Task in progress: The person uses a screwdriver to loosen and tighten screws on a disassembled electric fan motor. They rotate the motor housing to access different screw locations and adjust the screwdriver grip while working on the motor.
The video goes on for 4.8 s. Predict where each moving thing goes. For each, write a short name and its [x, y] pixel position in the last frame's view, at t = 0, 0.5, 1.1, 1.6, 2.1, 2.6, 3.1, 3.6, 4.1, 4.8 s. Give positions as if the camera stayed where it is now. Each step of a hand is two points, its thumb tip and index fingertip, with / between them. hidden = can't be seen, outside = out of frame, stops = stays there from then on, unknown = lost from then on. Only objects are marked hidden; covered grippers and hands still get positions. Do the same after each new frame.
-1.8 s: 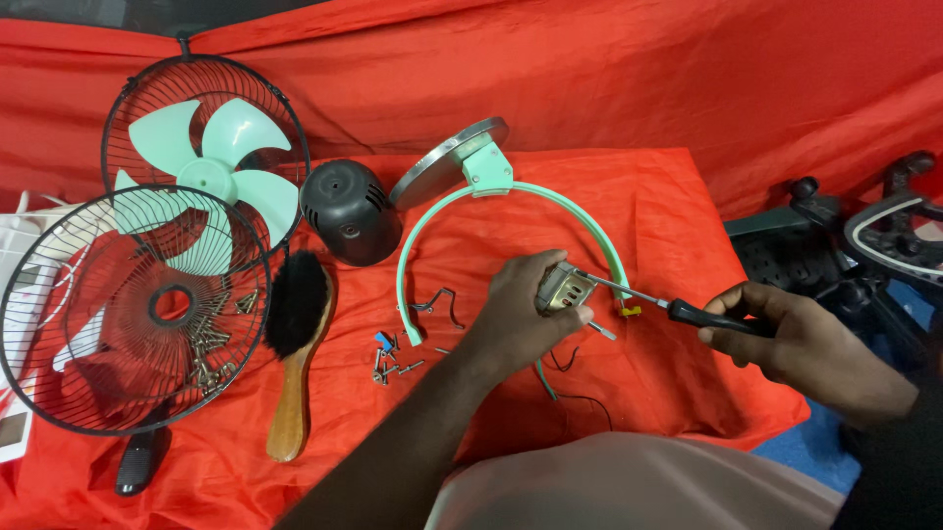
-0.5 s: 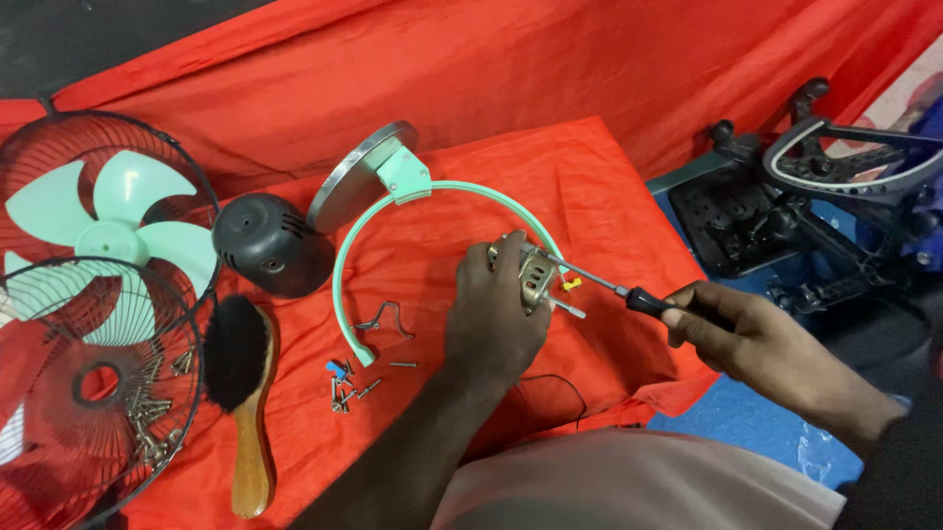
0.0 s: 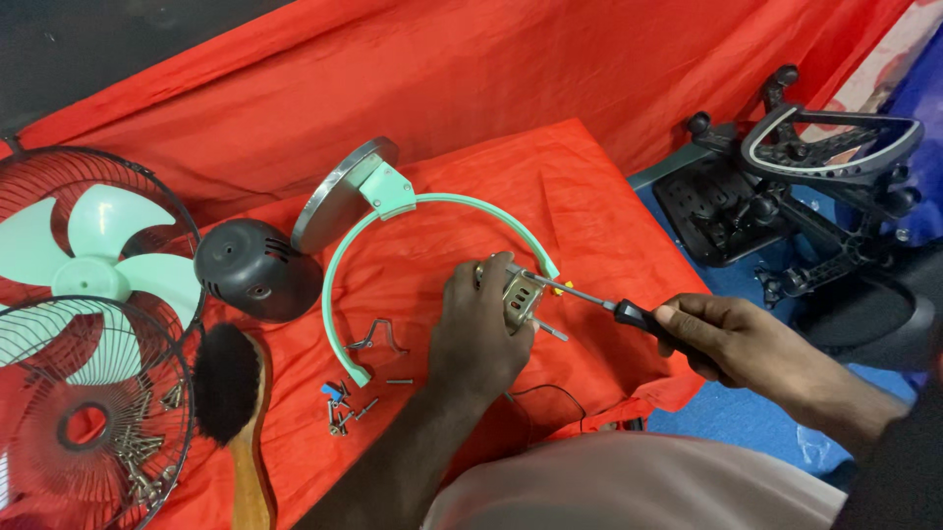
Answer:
right hand: [655, 319]/[659, 342] [647, 307]/[652, 326] [636, 342]/[651, 329] [633, 338]/[648, 325] [628, 333]/[651, 329] [632, 327]/[649, 334] [638, 318]/[650, 331] [637, 323]/[645, 327] [640, 324]/[644, 324] [672, 337]/[679, 303]

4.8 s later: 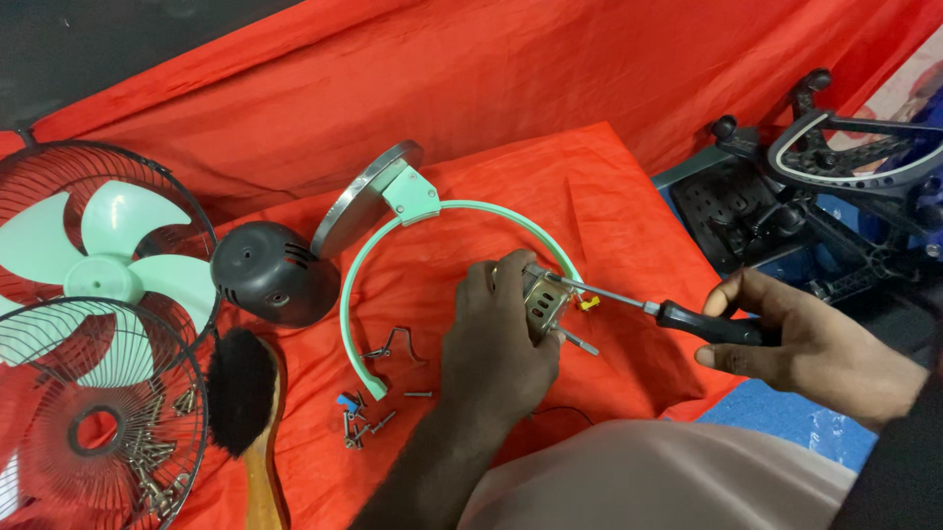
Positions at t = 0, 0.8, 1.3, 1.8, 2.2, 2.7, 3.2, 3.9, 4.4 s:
metal fan motor: [542, 303] [535, 308] [529, 307] [529, 307] [533, 308] [533, 307] [547, 313] [542, 322] [537, 331]
black-handled screwdriver: [666, 314] [657, 314] [652, 312] [651, 317] [657, 317] [655, 314] [673, 320] [660, 341] [639, 345]
left hand: [557, 338]/[527, 258] [548, 341]/[518, 263] [543, 341]/[515, 257] [542, 339]/[514, 257] [547, 343]/[519, 263] [550, 334]/[523, 268] [560, 353]/[532, 274] [554, 354]/[520, 277] [550, 366]/[518, 298]
right hand: [703, 358]/[711, 321] [696, 335]/[700, 326] [692, 351]/[710, 329] [691, 355]/[695, 329] [702, 326]/[699, 341] [702, 338]/[704, 342] [709, 351]/[705, 334] [687, 367]/[676, 347] [657, 358]/[659, 362]

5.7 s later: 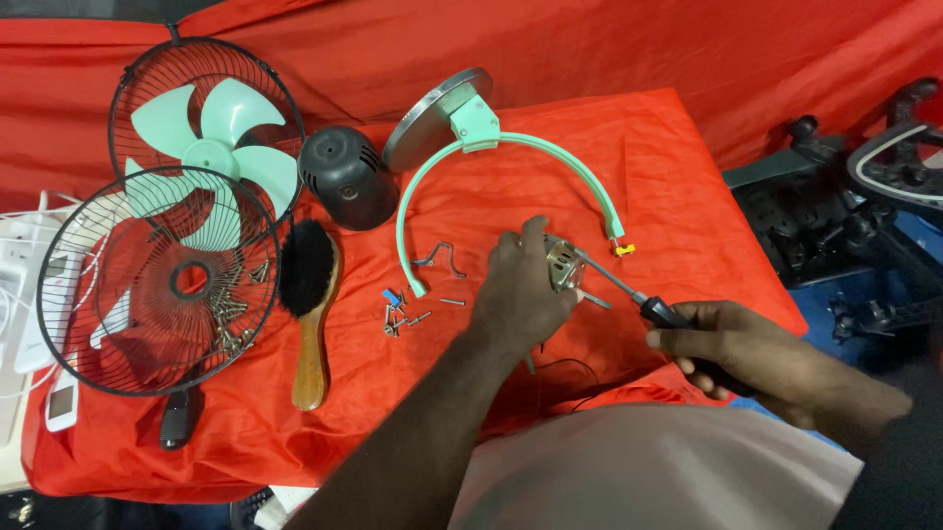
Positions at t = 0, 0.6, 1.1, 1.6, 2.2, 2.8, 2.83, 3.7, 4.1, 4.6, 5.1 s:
metal fan motor: [561, 265] [556, 260] [571, 263] [566, 260] [548, 269] [530, 297] [528, 298] [517, 299] [509, 291] [519, 282] [524, 281]
black-handled screwdriver: [650, 306] [620, 246] [614, 249] [602, 255] [612, 245] [510, 223] [504, 227] [502, 237] [502, 231] [535, 208] [539, 224]
long silver screw: [452, 302] [452, 302] [452, 302] [452, 302] [452, 302] [452, 302] [452, 302] [467, 289] hidden hidden hidden
left hand: [577, 297]/[541, 220] [586, 276]/[523, 231] [600, 299]/[538, 229] [582, 289]/[532, 228] [558, 269]/[521, 249] [425, 300]/[425, 301] [428, 302]/[429, 300] [455, 319]/[446, 289] [488, 284]/[482, 276] [471, 273]/[464, 291] [440, 288]/[434, 284]
right hand: [648, 336]/[670, 354] [596, 280]/[600, 278] [599, 286]/[602, 279] [594, 290]/[595, 281] [601, 271]/[604, 266] [507, 264]/[520, 265] [504, 267]/[516, 267] [497, 275]/[507, 282] [490, 260]/[503, 276] [525, 245]/[525, 246] [533, 264]/[524, 262]

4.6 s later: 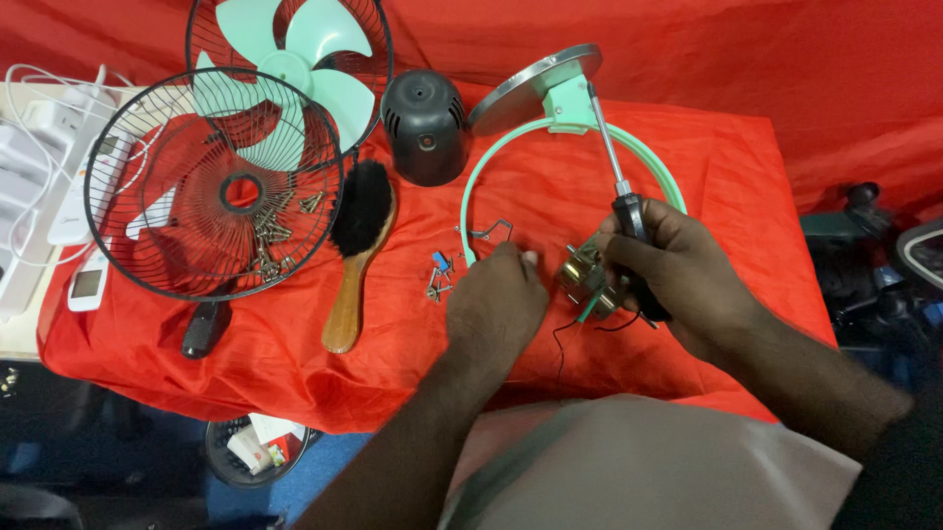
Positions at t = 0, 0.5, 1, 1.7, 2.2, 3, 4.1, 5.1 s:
metal fan motor: [589, 277] [591, 277] [597, 277] [609, 278] [613, 286] [606, 283] stops
black-handled screwdriver: [626, 205] [622, 222] [639, 215] [686, 234] [668, 232] [657, 229] [662, 226] [711, 350]
long silver screw: hidden hidden hidden [663, 252] [642, 257] hidden hidden hidden
left hand: [532, 256]/[517, 273] [491, 265]/[484, 260] [482, 260]/[482, 254] [585, 218]/[585, 232] [604, 228]/[597, 228] [607, 231]/[592, 234] [614, 233]/[599, 229] [610, 238]/[595, 239]
right hand: [605, 241]/[604, 242] [607, 261]/[595, 257] [622, 243]/[615, 254] [674, 267]/[671, 263] [657, 260]/[654, 267] [647, 256]/[643, 270] [650, 264]/[646, 262] [712, 373]/[707, 368]

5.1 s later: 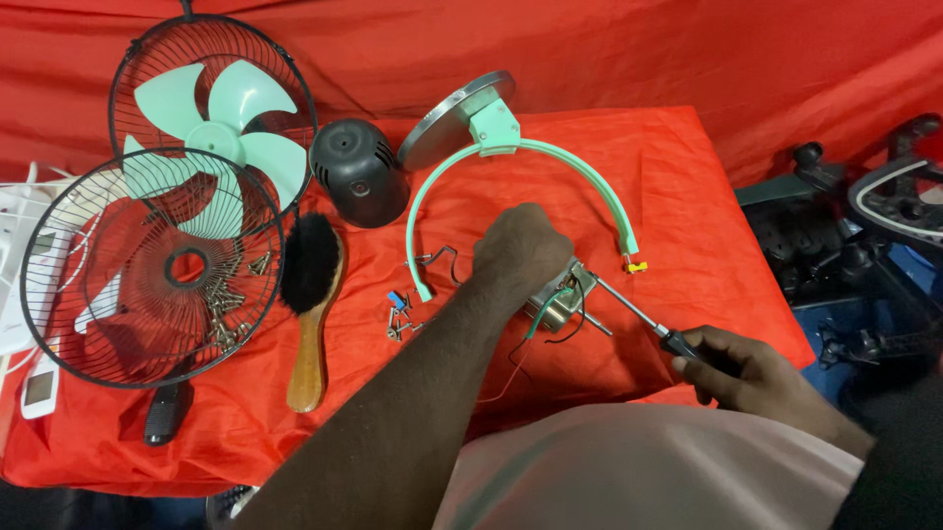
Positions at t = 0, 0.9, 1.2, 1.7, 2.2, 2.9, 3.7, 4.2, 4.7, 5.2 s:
metal fan motor: [558, 296] [560, 296] [559, 295] [559, 297] [574, 280] [587, 242] [602, 244] [598, 247] stops
black-handled screwdriver: [670, 340] [668, 326] [669, 329] [675, 327] [672, 320] [706, 295] [737, 302] stops
left hand: [554, 248]/[542, 250] [554, 242]/[541, 241] [552, 246]/[539, 247] [561, 272]/[544, 275] [596, 317]/[549, 250] [586, 270]/[562, 204] [615, 275]/[574, 200] [608, 282]/[569, 200] [607, 283]/[569, 204] [603, 281]/[572, 208]
right hand: [674, 363]/[671, 358] [669, 355]/[680, 341] [672, 355]/[695, 329] [682, 343]/[686, 351] [694, 343]/[695, 352] [744, 332]/[745, 335] [764, 353]/[787, 316] [747, 367]/[767, 329] [761, 362]/[774, 328] [764, 362]/[783, 325]

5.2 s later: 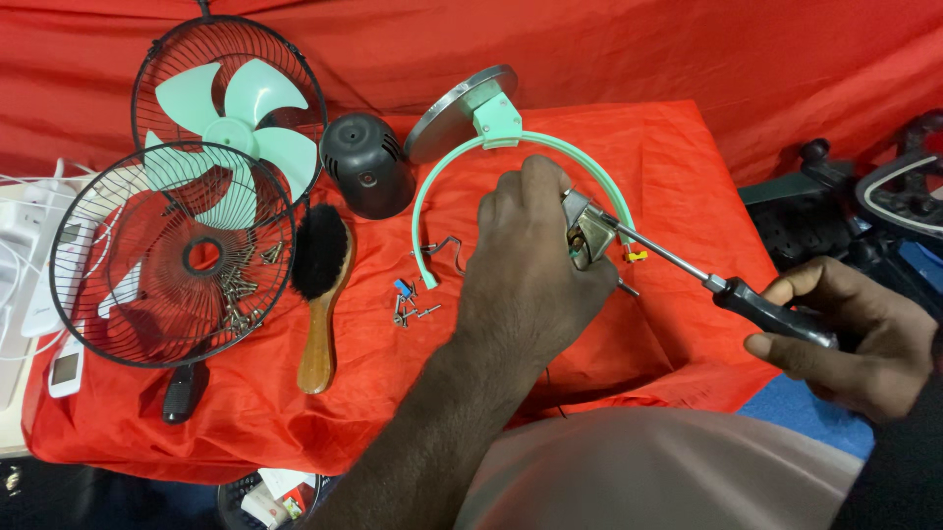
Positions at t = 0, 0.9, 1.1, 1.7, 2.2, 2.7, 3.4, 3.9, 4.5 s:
metal fan motor: [588, 233] [584, 232] [583, 232] [570, 230] [544, 231] [532, 230] [532, 231] [535, 233] [537, 237]
black-handled screwdriver: [729, 293] [730, 287] [729, 284] [713, 280] [687, 264] [670, 257] [664, 263] [675, 260] [675, 263]
left hand: [597, 264]/[566, 192] [592, 259]/[565, 194] [591, 261]/[563, 201] [582, 257]/[550, 199] [556, 256]/[519, 200] [550, 254]/[506, 206] [553, 251]/[510, 206] [558, 254]/[515, 211] [557, 256]/[515, 218]
right hand: [763, 349]/[782, 313] [766, 344]/[778, 307] [776, 308]/[767, 307] [782, 282]/[758, 316] [753, 270]/[740, 296] [732, 276]/[720, 283] [709, 321]/[725, 284] [717, 314]/[739, 275] [730, 277]/[731, 289]

